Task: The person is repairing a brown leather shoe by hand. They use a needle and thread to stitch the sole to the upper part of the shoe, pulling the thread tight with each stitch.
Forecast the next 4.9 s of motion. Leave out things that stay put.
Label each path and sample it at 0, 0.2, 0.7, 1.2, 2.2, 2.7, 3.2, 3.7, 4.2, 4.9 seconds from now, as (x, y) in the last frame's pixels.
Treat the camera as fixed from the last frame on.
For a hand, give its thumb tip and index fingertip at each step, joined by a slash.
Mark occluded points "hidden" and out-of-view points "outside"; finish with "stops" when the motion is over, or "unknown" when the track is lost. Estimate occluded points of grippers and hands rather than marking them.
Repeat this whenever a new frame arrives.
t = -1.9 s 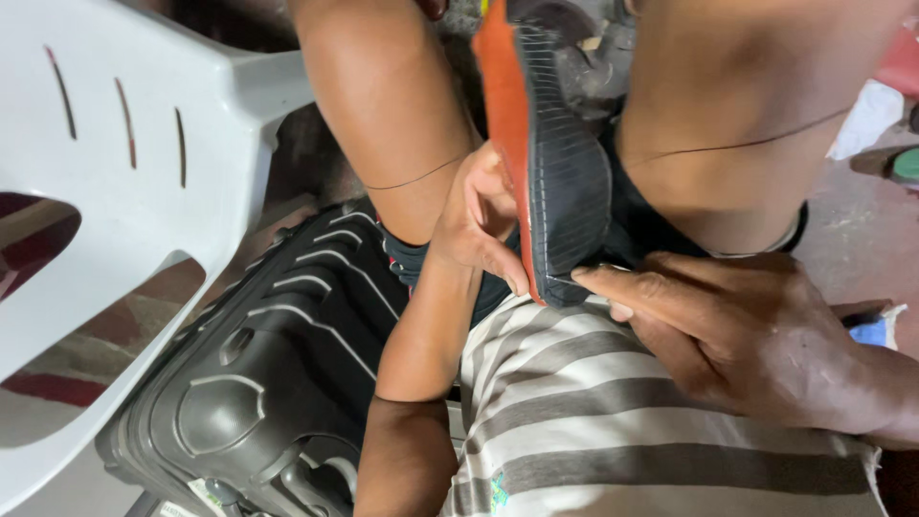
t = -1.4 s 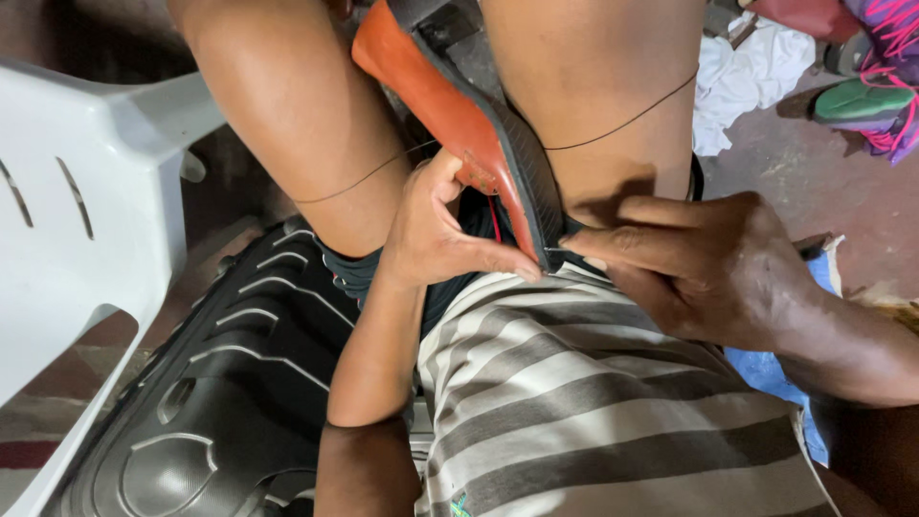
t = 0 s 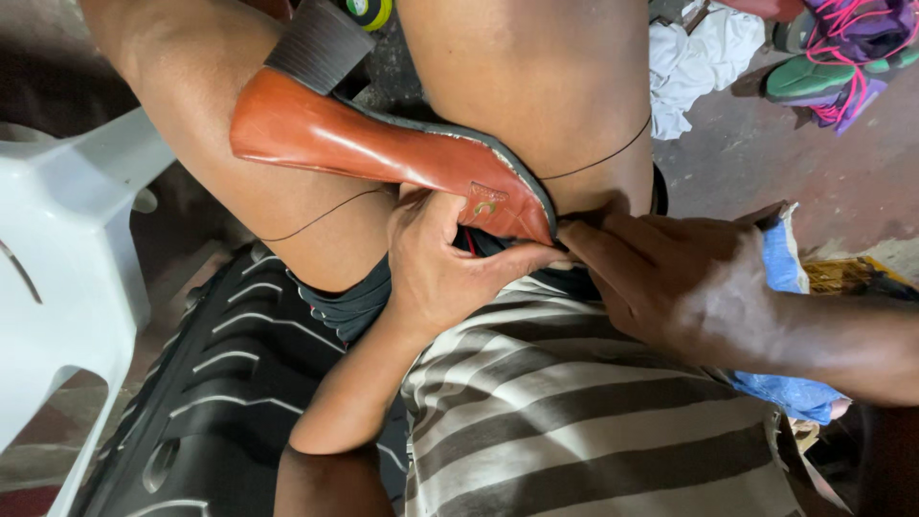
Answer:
brown leather heeled loafer: (391, 149) (389, 152) (474, 178) (499, 178) (481, 181) (446, 170) (448, 169) (450, 163) (463, 177) (457, 188)
wooden-handled stitching awl: (620, 238) (641, 234) (707, 222) (744, 204) (668, 219) (596, 217) (594, 224) (591, 230) (619, 226) (769, 164)
black stitching thread: (574, 169) (574, 169) (352, 241) (304, 285) (629, 163) (592, 153) (601, 158) (600, 156) (609, 167) (618, 204)
left hand: (554, 255)/(501, 194) (557, 251)/(504, 188) (257, 239)/(273, 252) (440, 253)/(411, 246) (479, 219)/(491, 200) (458, 219)/(482, 197) (463, 222)/(494, 201) (463, 223)/(497, 201) (468, 224)/(490, 203) (426, 219)/(438, 187)
right hand: (602, 254)/(574, 226) (591, 241)/(575, 230) (676, 231)/(656, 202) (687, 192)/(671, 180) (698, 225)/(675, 204) (665, 262)/(639, 237) (623, 266)/(609, 234) (621, 250)/(607, 222) (650, 244)/(642, 230) (678, 196)/(787, 181)

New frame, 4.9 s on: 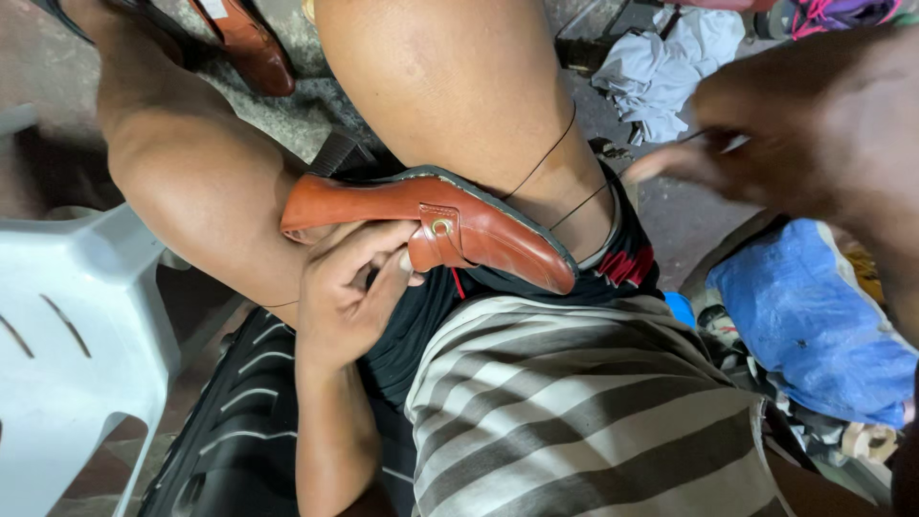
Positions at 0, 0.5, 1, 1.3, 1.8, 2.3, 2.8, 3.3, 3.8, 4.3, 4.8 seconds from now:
brown leather heeled loafer: (428, 218) (406, 209) (406, 209) (406, 209) (406, 209) (406, 209) (406, 209) (406, 209) (428, 241) (456, 209) (432, 222)
wooden-handled stitching awl: (729, 142) (665, 195) (594, 145) (668, 30) (588, 241) (583, 251) (593, 258) (604, 265) (606, 244) (642, 218) (603, 231)
black stitching thread: (577, 208) (581, 214) (515, 172) (501, 198) (537, 231) (558, 253) (599, 303) (567, 301) (290, 318) (378, 254) (333, 273)
left hand: (408, 250)/(412, 219) (579, 264)/(564, 228) (474, 246)/(458, 209) (403, 265)/(394, 219) (465, 238)/(467, 189) (611, 303)/(572, 161) (603, 316)/(549, 163) (578, 299)/(546, 185) (401, 286)/(365, 267) (378, 271)/(377, 256) (178, 297)/(179, 346)
right hand: (646, 188)/(753, 156) (622, 246)/(698, 190) (540, 191)/(539, 131) (599, 100)/(608, 74) (571, 263)/(550, 260) (561, 267)/(564, 261) (669, 192)/(654, 167) (612, 312)/(574, 236) (558, 312)/(550, 201) (588, 286)/(594, 179) (552, 280)/(544, 196)

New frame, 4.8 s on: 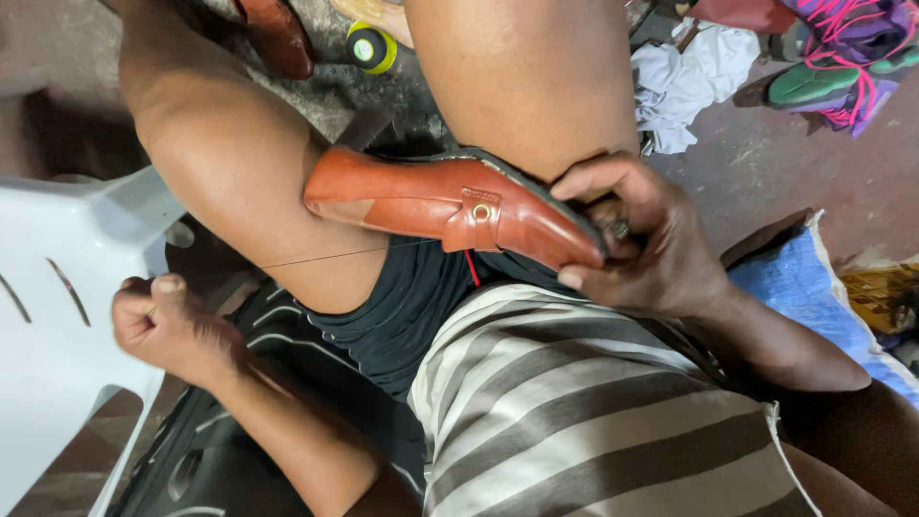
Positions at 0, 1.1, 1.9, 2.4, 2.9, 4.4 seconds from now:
brown leather heeled loafer: (452, 204) (447, 201) (449, 187) (434, 191) (441, 186) (382, 236)
wooden-handled stitching awl: (617, 228) hidden (596, 215) (593, 228) (600, 231) (533, 327)
black stitching thread: (330, 257) (298, 252) (324, 216) (293, 252) (511, 195) (511, 195)
left hand: (169, 267)/(165, 319) (445, 220)/(390, 252) (417, 239)/(418, 230) (457, 235)/(432, 233) (510, 283)/(515, 228) (464, 363)/(451, 281)
right hand: (562, 274)/(562, 189) (625, 320)/(597, 162) (535, 274)/(527, 182) (551, 254)/(533, 193) (536, 268)/(535, 195) (564, 330)/(502, 314)

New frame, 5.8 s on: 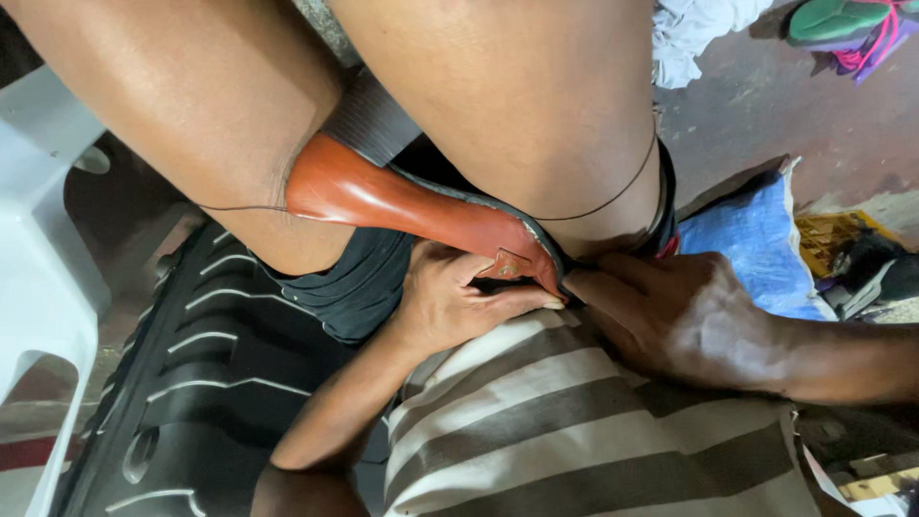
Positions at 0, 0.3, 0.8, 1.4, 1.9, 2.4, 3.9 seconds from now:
brown leather heeled loafer: (424, 208) (423, 209) (450, 199) (444, 202) (446, 197) (449, 215) (425, 257)
left hand: (549, 300)/(525, 257) (549, 304)/(536, 276) (540, 294)/(535, 273) (542, 293)/(526, 266) (539, 297)/(529, 264) (533, 313)/(537, 236) (554, 319)/(542, 279)
right hand: (596, 303)/(576, 280) (605, 305)/(586, 285) (628, 299)/(598, 276) (613, 300)/(601, 282) (604, 291)/(642, 269) (664, 271)/(616, 258) (648, 247)/(617, 245)

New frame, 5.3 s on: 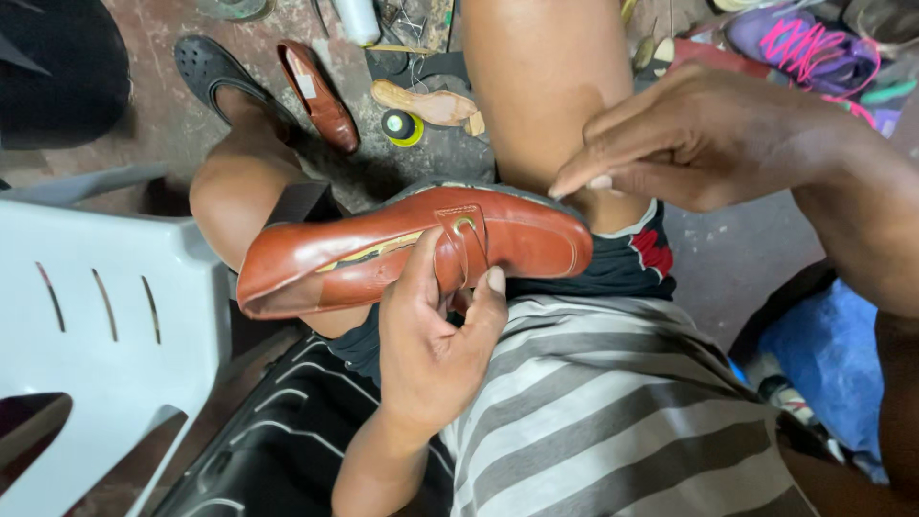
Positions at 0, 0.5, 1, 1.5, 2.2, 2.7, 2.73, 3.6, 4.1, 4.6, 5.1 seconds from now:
brown leather heeled loafer: (416, 247) (455, 251) (442, 253) (424, 225) (439, 224) (428, 227) (428, 228) (440, 251) (439, 266) (424, 261) (408, 240)
wooden-handled stitching awl: (599, 181) (611, 145) (605, 156) hidden hidden hidden hidden (590, 79) (570, 54) (565, 49) (590, 68)
black stitching thread: (513, 195) (513, 195) (513, 195) (361, 286) (324, 269) (323, 272) (323, 273) (554, 155) (566, 148) (579, 140) (592, 132)
left hand: (496, 277)/(483, 234) (531, 313)/(489, 205) (535, 306)/(469, 211) (539, 263)/(503, 224) (542, 260)/(501, 227) (552, 263)/(503, 223) (551, 263)/(503, 223) (485, 261)/(466, 204) (523, 308)/(484, 211) (514, 296)/(471, 220) (500, 257)/(460, 222)
right hand: (620, 181)/(560, 192) (625, 160)/(571, 158) (648, 164)/(578, 166) (641, 192)/(578, 191) (639, 227)/(591, 218) (611, 243)/(573, 233) (606, 244)/(571, 234) (612, 174)/(619, 107) (595, 157)/(584, 192) (585, 170)/(575, 189) (556, 205)/(563, 180)

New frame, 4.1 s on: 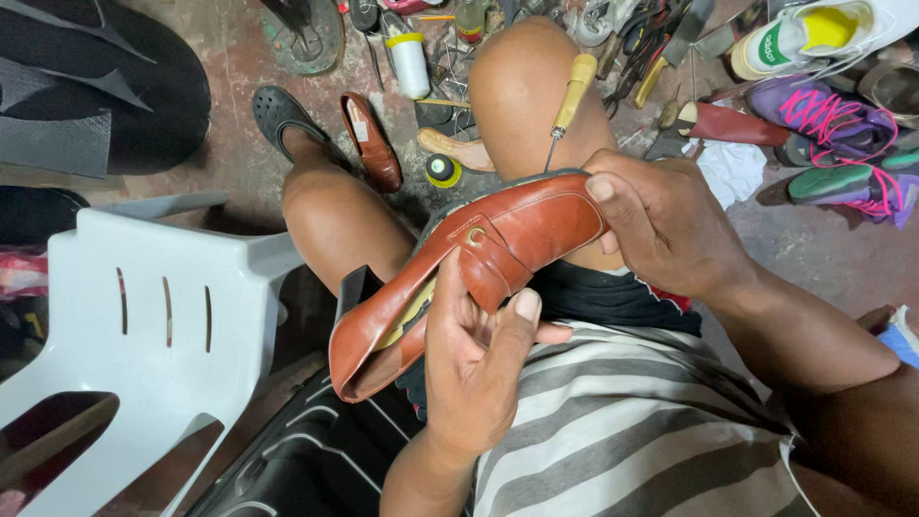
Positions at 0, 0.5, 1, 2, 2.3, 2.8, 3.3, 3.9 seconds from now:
brown leather heeled loafer: (462, 261) (450, 259) (438, 244) (422, 228) (423, 225) (495, 280) (500, 283) (489, 279)
wooden-handled stitching awl: (572, 101) (570, 98) (591, 113) (596, 140) (601, 132) (530, 114) (507, 98) (505, 93)
black stitching thread: (572, 176) (582, 169) (593, 163) (372, 276) (373, 279) (394, 297) (395, 286) (389, 294)
left hand: (528, 296)/(501, 218) (522, 289)/(490, 227) (514, 262)/(482, 231) (505, 239)/(471, 219) (500, 243)/(478, 215) (502, 351)/(509, 230) (542, 385)/(521, 236) (545, 386)/(493, 246)
right hand: (592, 179)/(586, 211) (584, 190)/(579, 209) (562, 221)/(570, 202) (551, 229)/(559, 215) (560, 223)/(568, 217) (573, 165)/(566, 187) (574, 153)/(564, 181) (544, 243)/(557, 194)

